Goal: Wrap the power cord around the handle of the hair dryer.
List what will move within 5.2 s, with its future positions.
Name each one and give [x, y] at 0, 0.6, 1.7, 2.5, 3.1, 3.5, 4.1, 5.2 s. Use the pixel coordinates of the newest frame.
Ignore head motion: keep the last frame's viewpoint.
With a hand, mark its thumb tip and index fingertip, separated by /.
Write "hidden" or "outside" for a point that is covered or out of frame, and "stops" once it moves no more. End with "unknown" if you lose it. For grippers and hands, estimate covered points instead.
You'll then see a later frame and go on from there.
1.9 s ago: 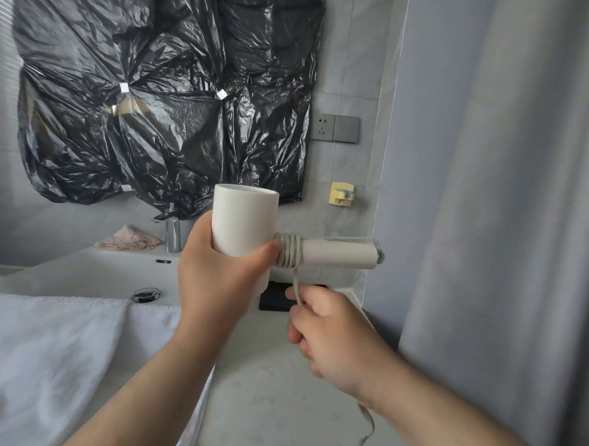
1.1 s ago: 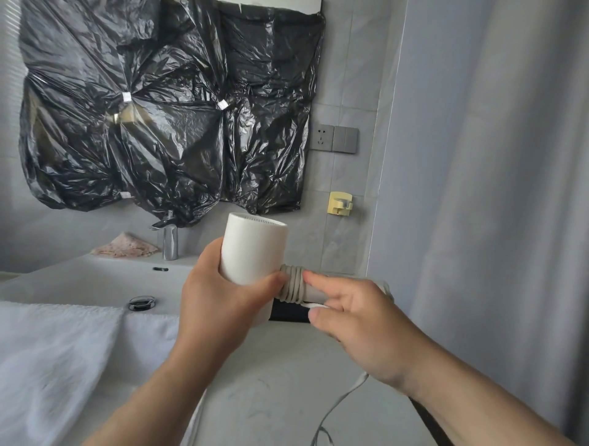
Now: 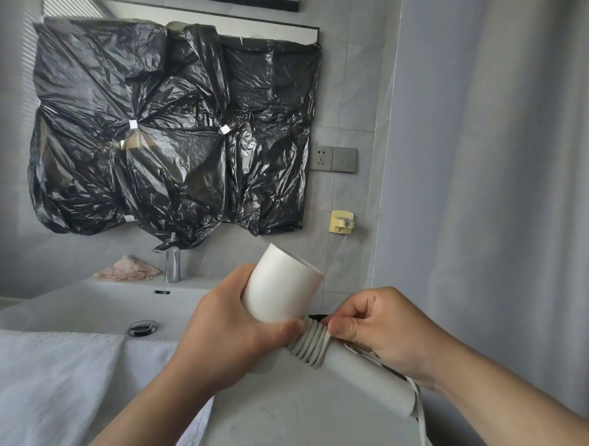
white hair dryer with power cord: [298, 331] [288, 339] [285, 311] [284, 313] [300, 362] [300, 361] [288, 310] [289, 304]
left hand: [301, 328]/[280, 280] [290, 343]/[281, 281] [285, 296]/[274, 289] [292, 309]/[265, 267] [307, 357]/[301, 305] [298, 351]/[303, 305] [285, 297]/[275, 291] [296, 300]/[258, 275]
right hand: [319, 325]/[328, 332] [309, 343]/[327, 350] [316, 312]/[325, 314] [317, 331]/[337, 343] [341, 390]/[353, 377] [349, 390]/[355, 372] [331, 342]/[341, 366] [340, 353]/[344, 370]

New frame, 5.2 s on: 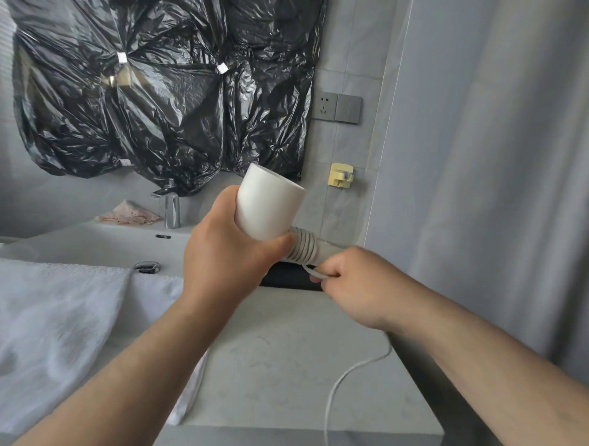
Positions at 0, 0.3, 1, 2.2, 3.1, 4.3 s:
white hair dryer with power cord: [286, 236] [292, 258] [305, 272] [282, 246] [272, 236] [292, 274]
left hand: [293, 232]/[258, 207] [301, 253]/[277, 214] [304, 261]/[305, 230] [274, 230]/[276, 232] [275, 225]/[245, 216] [296, 263]/[281, 239]
right hand: [331, 282]/[334, 295] [329, 278]/[328, 286] [350, 286]/[354, 275] [351, 265]/[363, 255] [324, 280]/[331, 308] [343, 282]/[343, 283]

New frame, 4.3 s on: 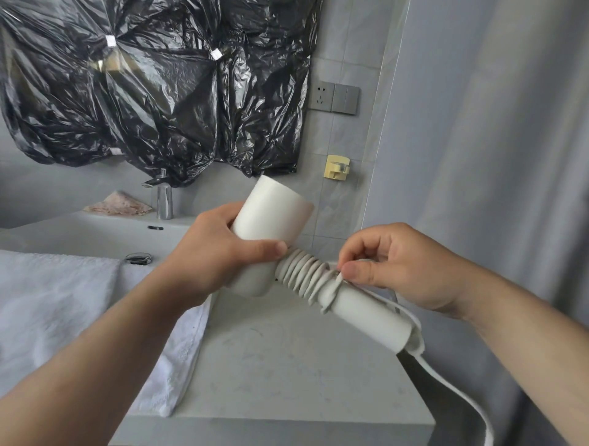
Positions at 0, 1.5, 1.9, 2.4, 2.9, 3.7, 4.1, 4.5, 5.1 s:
white hair dryer with power cord: [284, 264] [295, 255] [302, 268] [307, 250] [293, 254] [275, 248] [278, 290] [278, 272] [267, 234]
left hand: [288, 252]/[274, 229] [279, 277]/[254, 225] [289, 279]/[280, 241] [266, 276]/[272, 207] [292, 254]/[280, 249] [276, 275]/[251, 211] [270, 304]/[269, 236] [251, 284]/[262, 237] [254, 239]/[248, 221]
right hand: [336, 272]/[336, 273] [330, 235]/[326, 284] [335, 241]/[345, 300] [338, 237]/[331, 274] [329, 239]/[330, 268] [314, 291]/[320, 304] [327, 286]/[330, 296] [359, 265]/[344, 271] [310, 276]/[299, 283]

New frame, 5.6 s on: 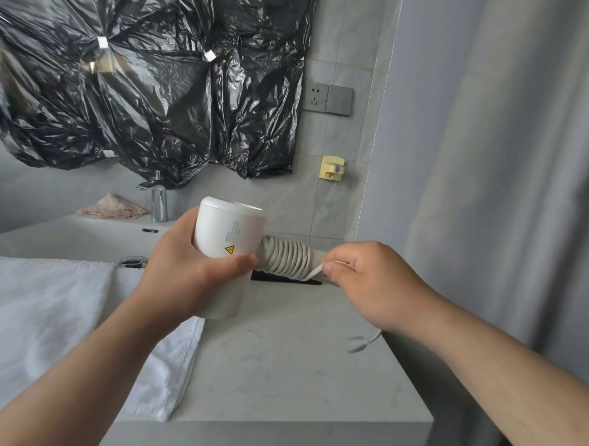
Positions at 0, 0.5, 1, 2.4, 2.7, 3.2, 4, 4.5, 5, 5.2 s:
white hair dryer with power cord: [259, 255] [261, 282] [269, 256] [257, 284] [273, 306] [275, 307] [285, 343] [290, 361] stops
left hand: [254, 262]/[239, 225] [237, 297]/[246, 255] [248, 269]/[262, 246] [247, 291]/[240, 260] [260, 318]/[260, 280] [255, 322]/[265, 286] [264, 338]/[278, 357] [298, 390]/[293, 373] [292, 374]/[299, 329] [303, 357]/[298, 310]
right hand: [324, 260]/[333, 282] [326, 277]/[328, 277] [347, 249]/[337, 238] [332, 255]/[326, 257] [329, 269]/[335, 265] [325, 269]/[315, 261] [301, 317]/[296, 323] [297, 337]/[300, 340] [295, 347]/[297, 327] [291, 340]/[298, 320]

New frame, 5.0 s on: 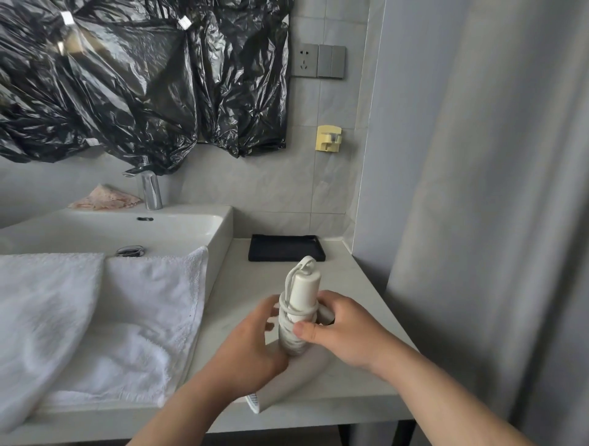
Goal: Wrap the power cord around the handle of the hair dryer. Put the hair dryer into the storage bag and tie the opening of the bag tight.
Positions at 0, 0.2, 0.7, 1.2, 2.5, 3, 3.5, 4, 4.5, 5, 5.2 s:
white hair dryer with power cord: [294, 342] [290, 341] [289, 336] [285, 335] [282, 337] [284, 336] [286, 336] [286, 340] [287, 344] stops
left hand: [291, 354]/[296, 307] [301, 336]/[293, 288] [283, 311]/[280, 295] [277, 315]/[276, 295] [258, 320]/[282, 291] [259, 325]/[283, 305] [279, 311]/[279, 308] [278, 303]/[276, 296] [275, 304]/[275, 295] [279, 305]/[272, 298] [280, 313]/[272, 308]
right hand: [291, 326]/[294, 305] [287, 319]/[294, 298] [287, 310]/[280, 295] [288, 304]/[293, 305] [298, 293]/[294, 297] [302, 298]/[317, 316] [293, 298]/[313, 310] [293, 298]/[291, 278] [296, 302]/[295, 302] [290, 304]/[290, 302] [294, 311]/[278, 309]

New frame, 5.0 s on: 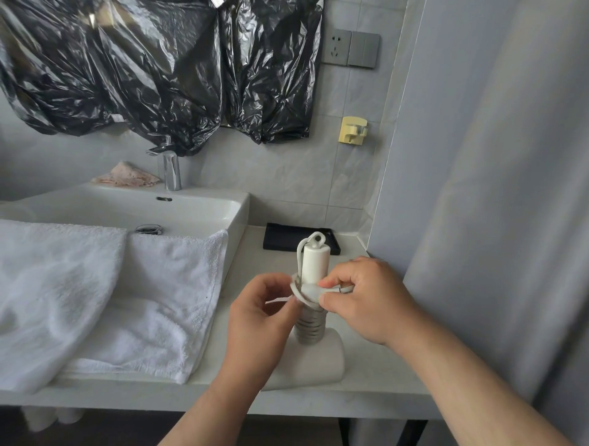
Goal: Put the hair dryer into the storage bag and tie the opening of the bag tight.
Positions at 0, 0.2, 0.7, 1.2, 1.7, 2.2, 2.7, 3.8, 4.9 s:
left hand: [304, 294]/[298, 287] [303, 302]/[297, 296] [286, 326]/[294, 315] [294, 339]/[312, 342] [295, 340]/[280, 350] [302, 346]/[282, 365] [300, 345]/[278, 370] [292, 361]/[274, 385] [283, 349]/[284, 357]
right hand: [315, 293]/[315, 292] [318, 301]/[301, 298] [304, 322]/[313, 309] [306, 299]/[320, 266] [308, 301]/[303, 290] [289, 297]/[295, 290] [291, 303]/[289, 289] [293, 302]/[296, 284] [293, 284]/[301, 284]

